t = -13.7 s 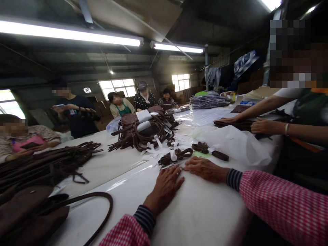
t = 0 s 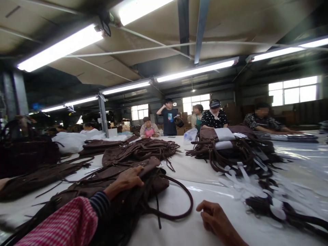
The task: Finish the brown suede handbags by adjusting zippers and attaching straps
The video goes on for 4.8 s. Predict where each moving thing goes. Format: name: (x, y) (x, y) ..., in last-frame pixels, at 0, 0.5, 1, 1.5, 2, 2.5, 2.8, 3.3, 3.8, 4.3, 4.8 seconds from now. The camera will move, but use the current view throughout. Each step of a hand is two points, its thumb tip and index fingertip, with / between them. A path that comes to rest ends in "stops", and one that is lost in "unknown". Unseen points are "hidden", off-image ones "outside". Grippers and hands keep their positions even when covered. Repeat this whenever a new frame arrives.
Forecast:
brown suede handbag: (118, 188) (133, 197) (143, 222) (151, 211) (153, 213) (153, 213) (152, 214) (152, 213) (152, 210) (154, 221) (156, 223)
left hand: (139, 183)/(143, 168) (148, 243)/(164, 215) outside (143, 169)/(138, 174) (144, 170)/(139, 171) (142, 169)/(139, 173) (142, 169)/(139, 173) (141, 169)/(140, 172) (139, 170)/(139, 172) (136, 176)/(136, 176) (133, 181)/(134, 179)
right hand: (203, 217)/(197, 214) (202, 214)/(198, 213) (208, 200)/(203, 199) (201, 212)/(201, 205) (201, 199)/(204, 208) (200, 202)/(205, 209) (200, 202)/(203, 208) (199, 203)/(201, 211) (198, 205)/(199, 210) (201, 207)/(202, 210) (201, 209)/(203, 211)

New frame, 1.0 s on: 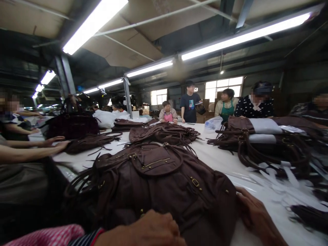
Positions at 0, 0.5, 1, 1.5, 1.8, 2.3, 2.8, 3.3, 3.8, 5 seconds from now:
brown suede handbag: (164, 191) (170, 184) (172, 186) (171, 186) (171, 186) (171, 186) (171, 184) (172, 192) (174, 195) (172, 187)
left hand: outside/(184, 242) (165, 148)/(159, 151) (165, 148)/(160, 149) (163, 147)/(160, 151) (164, 147)/(161, 151) (163, 148)/(161, 150) (161, 148)/(161, 149) (158, 153)/(158, 153) (156, 157)/(157, 155) (157, 154)/(156, 154)
right hand: (237, 191)/(229, 188) (228, 200)/(227, 193) (229, 188)/(229, 197) (227, 190)/(230, 198) (227, 190)/(228, 196) (226, 192)/(225, 198) (224, 193)/(224, 197) (227, 195)/(226, 197) (227, 197)/(227, 199) (225, 192)/(224, 196)

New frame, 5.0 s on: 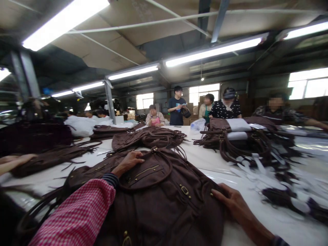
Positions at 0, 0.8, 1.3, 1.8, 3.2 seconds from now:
brown suede handbag: (161, 193) (231, 227) (232, 242) (220, 234) (222, 229)
left hand: (145, 161)/(143, 160) (252, 160)/(259, 163) (232, 213)/(238, 212) (160, 194)/(154, 173) (180, 190)/(182, 174)

